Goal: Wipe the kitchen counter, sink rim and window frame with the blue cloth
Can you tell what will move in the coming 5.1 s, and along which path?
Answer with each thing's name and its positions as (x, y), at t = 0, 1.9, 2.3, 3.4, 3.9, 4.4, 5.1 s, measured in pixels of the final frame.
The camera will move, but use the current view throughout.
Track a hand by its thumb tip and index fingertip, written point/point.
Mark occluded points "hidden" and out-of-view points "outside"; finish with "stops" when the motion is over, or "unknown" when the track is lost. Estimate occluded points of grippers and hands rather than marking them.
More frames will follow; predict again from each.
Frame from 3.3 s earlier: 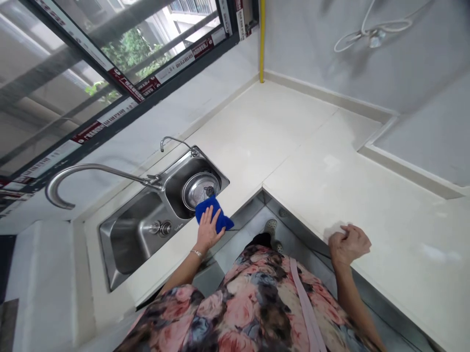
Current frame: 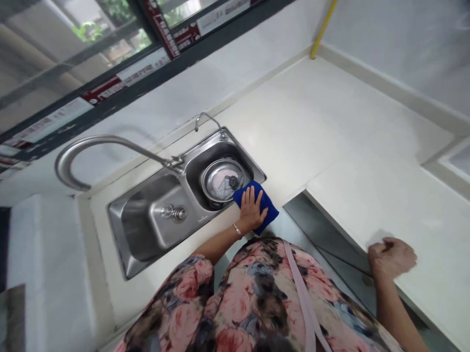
blue cloth: (256, 205) (198, 253) (191, 261) (224, 152) (233, 88) (210, 123) (208, 127)
left hand: (265, 209)/(260, 191) (214, 255)/(204, 242) (197, 253)/(189, 246) (221, 176)/(232, 160) (179, 260)/(184, 254) (184, 260)/(185, 258) (185, 261)/(185, 261)

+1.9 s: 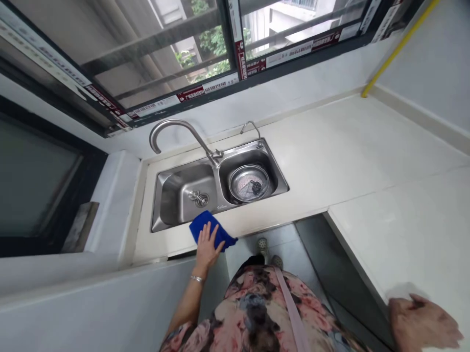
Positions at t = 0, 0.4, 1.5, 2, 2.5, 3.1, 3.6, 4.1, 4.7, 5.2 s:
blue cloth: (210, 231) (202, 235) (262, 143) (281, 104) (254, 130) (250, 133) (294, 121) (253, 133) (237, 134) (237, 137)
left hand: (221, 240)/(217, 225) (209, 232)/(204, 223) (252, 164)/(264, 156) (194, 230)/(198, 228) (197, 232)/(198, 233) (197, 234)/(197, 236) (198, 234)/(199, 234) (198, 235)/(198, 237) (197, 235)/(198, 235) (194, 234)/(198, 234)

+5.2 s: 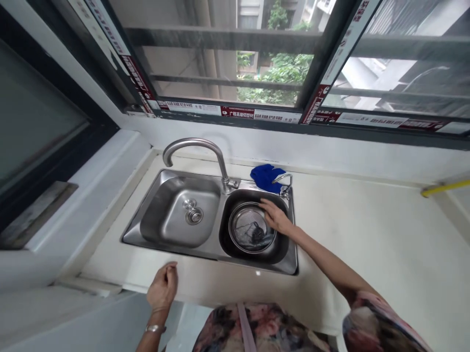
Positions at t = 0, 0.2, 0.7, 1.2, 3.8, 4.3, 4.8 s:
blue cloth: (267, 178) (267, 176) (258, 174) hidden (250, 165) (253, 169) hidden
left hand: (169, 266)/(173, 264) (164, 265)/(169, 263) (163, 266)/(167, 266) (162, 270)/(165, 270) stops
right hand: (267, 214)/(259, 208) (261, 187)/(260, 177) (250, 177)/(249, 172) unknown

